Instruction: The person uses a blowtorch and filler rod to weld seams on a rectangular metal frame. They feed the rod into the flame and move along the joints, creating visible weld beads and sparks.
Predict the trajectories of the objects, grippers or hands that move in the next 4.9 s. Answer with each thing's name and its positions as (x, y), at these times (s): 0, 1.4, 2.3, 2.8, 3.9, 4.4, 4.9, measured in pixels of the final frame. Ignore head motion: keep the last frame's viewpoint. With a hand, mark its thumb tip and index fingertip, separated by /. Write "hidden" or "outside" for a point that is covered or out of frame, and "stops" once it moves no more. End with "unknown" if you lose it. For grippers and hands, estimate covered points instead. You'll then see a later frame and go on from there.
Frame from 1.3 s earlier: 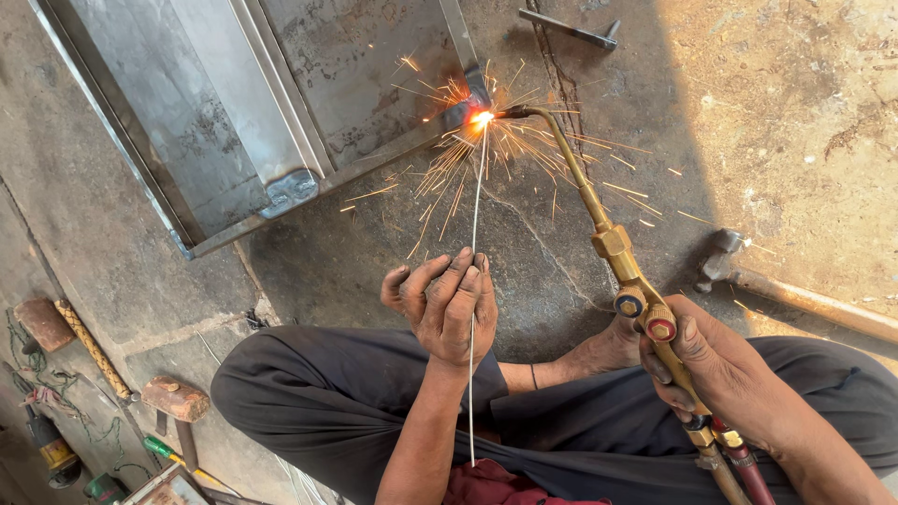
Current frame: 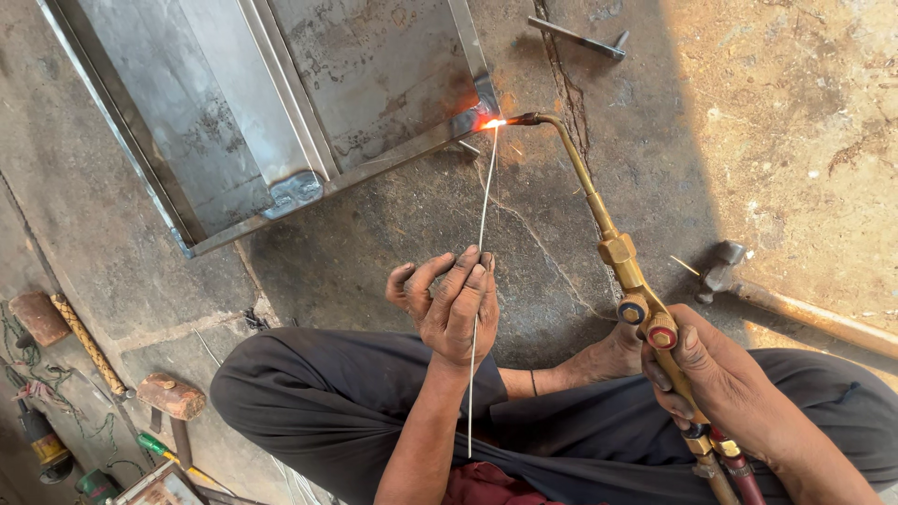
brass gas welding torch: (617, 252) (621, 254) (633, 244) (618, 254) (621, 252) (624, 252) (823, 208)
thin metal filler rod: (477, 285) (479, 294) (484, 290) (481, 295) (479, 289) (480, 287) (549, 331)
left hand: (496, 261)/(488, 274) (499, 258)/(489, 267) (506, 253)/(496, 266) (501, 250)/(491, 259) (499, 245)/(489, 254) (502, 246)/(491, 253) (562, 308)/(557, 308)
right hand: (685, 329)/(646, 347) (686, 326)/(650, 341) (696, 323)/(651, 336) (686, 329)/(646, 344) (688, 323)/(649, 342) (695, 327)/(650, 338) (824, 319)/(737, 316)

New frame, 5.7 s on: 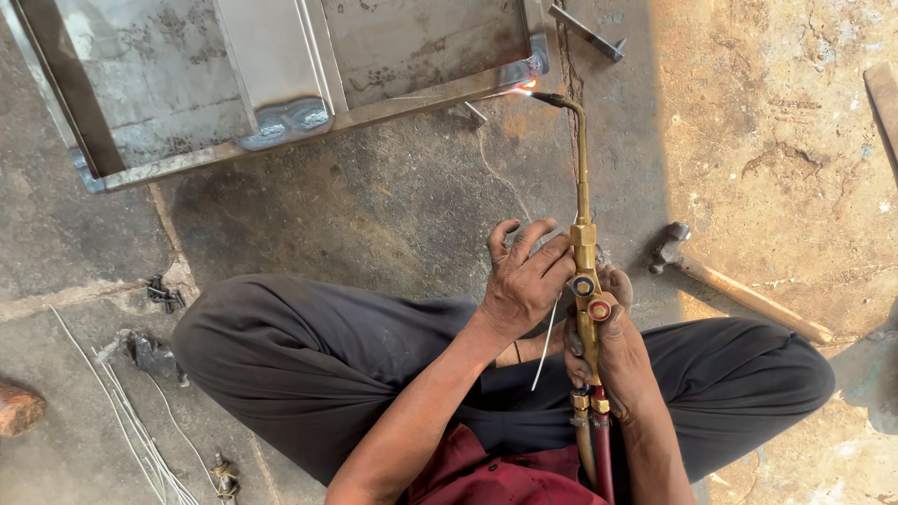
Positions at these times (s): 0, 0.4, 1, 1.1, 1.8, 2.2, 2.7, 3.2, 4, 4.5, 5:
brass gas welding torch: (584, 237) (581, 232) (584, 234) (584, 234) (582, 235) (588, 238) (628, 225) (579, 223) (559, 225) stops
thin metal filler rod: (560, 292) (558, 280) (561, 277) (561, 276) (561, 280) (558, 277) (486, 255) (533, 251) (516, 222) stops
left hand: (571, 264)/(570, 258) (568, 261)/(570, 252) (572, 260)/(571, 251) (572, 261)/(572, 252) (569, 263)/(571, 255) (572, 251)/(571, 247) (509, 224)/(505, 213) (528, 231)/(540, 244) (519, 217)/(525, 223) stops
right hand: (621, 310)/(573, 295) (616, 303)/(569, 302) (617, 301)/(571, 301) (617, 301)/(571, 302) (617, 303)/(571, 305) (631, 304)/(586, 307) (673, 304)/(618, 297) (617, 297)/(583, 310) (600, 302)/(568, 314) stops

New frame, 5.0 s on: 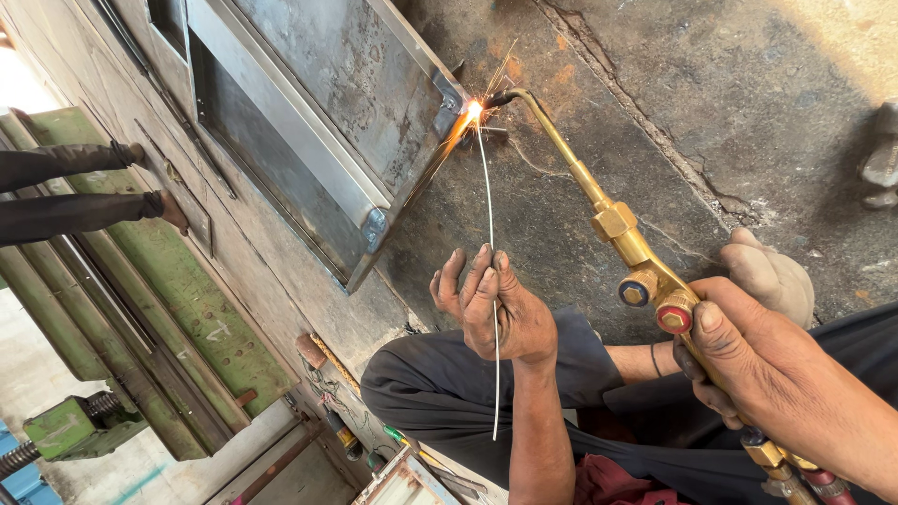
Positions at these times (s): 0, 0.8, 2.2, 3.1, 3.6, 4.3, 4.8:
brass gas welding torch: (615, 222) (616, 223) (621, 223) (685, 185) (664, 226) (416, 410) (357, 487)
thin metal filler rod: (494, 278) (494, 274) (565, 287) (553, 287) (536, 369) outside outside
left hand: (507, 264)/(498, 273) (505, 259)/(496, 269) (584, 262)/(565, 281) (573, 258)/(553, 277) (529, 330)/(510, 327) (420, 502)/(378, 489) outside
right hand: (698, 312)/(675, 328) (698, 317)/(675, 329) (692, 305)/(671, 316) (765, 295)/(722, 280) (762, 321)/(715, 311) outside/(492, 467) outside

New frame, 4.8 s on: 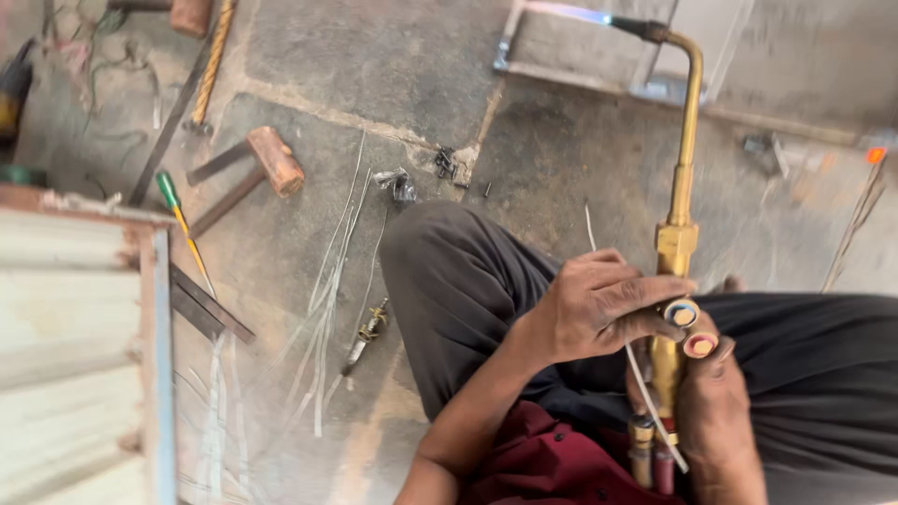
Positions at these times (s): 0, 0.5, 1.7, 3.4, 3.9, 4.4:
brass gas welding torch: (676, 241) (659, 212) (408, 264) (438, 252) (434, 264) (436, 269)
thin metal filler rod: (626, 339) (630, 300) (427, 302) (434, 273) (428, 281) (425, 285)
left hand: (677, 341)/(695, 290) (638, 306)/(659, 273) (451, 303)/(450, 279) (474, 275)/(472, 252) (470, 282)/(470, 261) (468, 286)/(472, 267)
right hand: (732, 353)/(658, 343) (710, 295)/(646, 311) (441, 175)/(441, 167) unknown

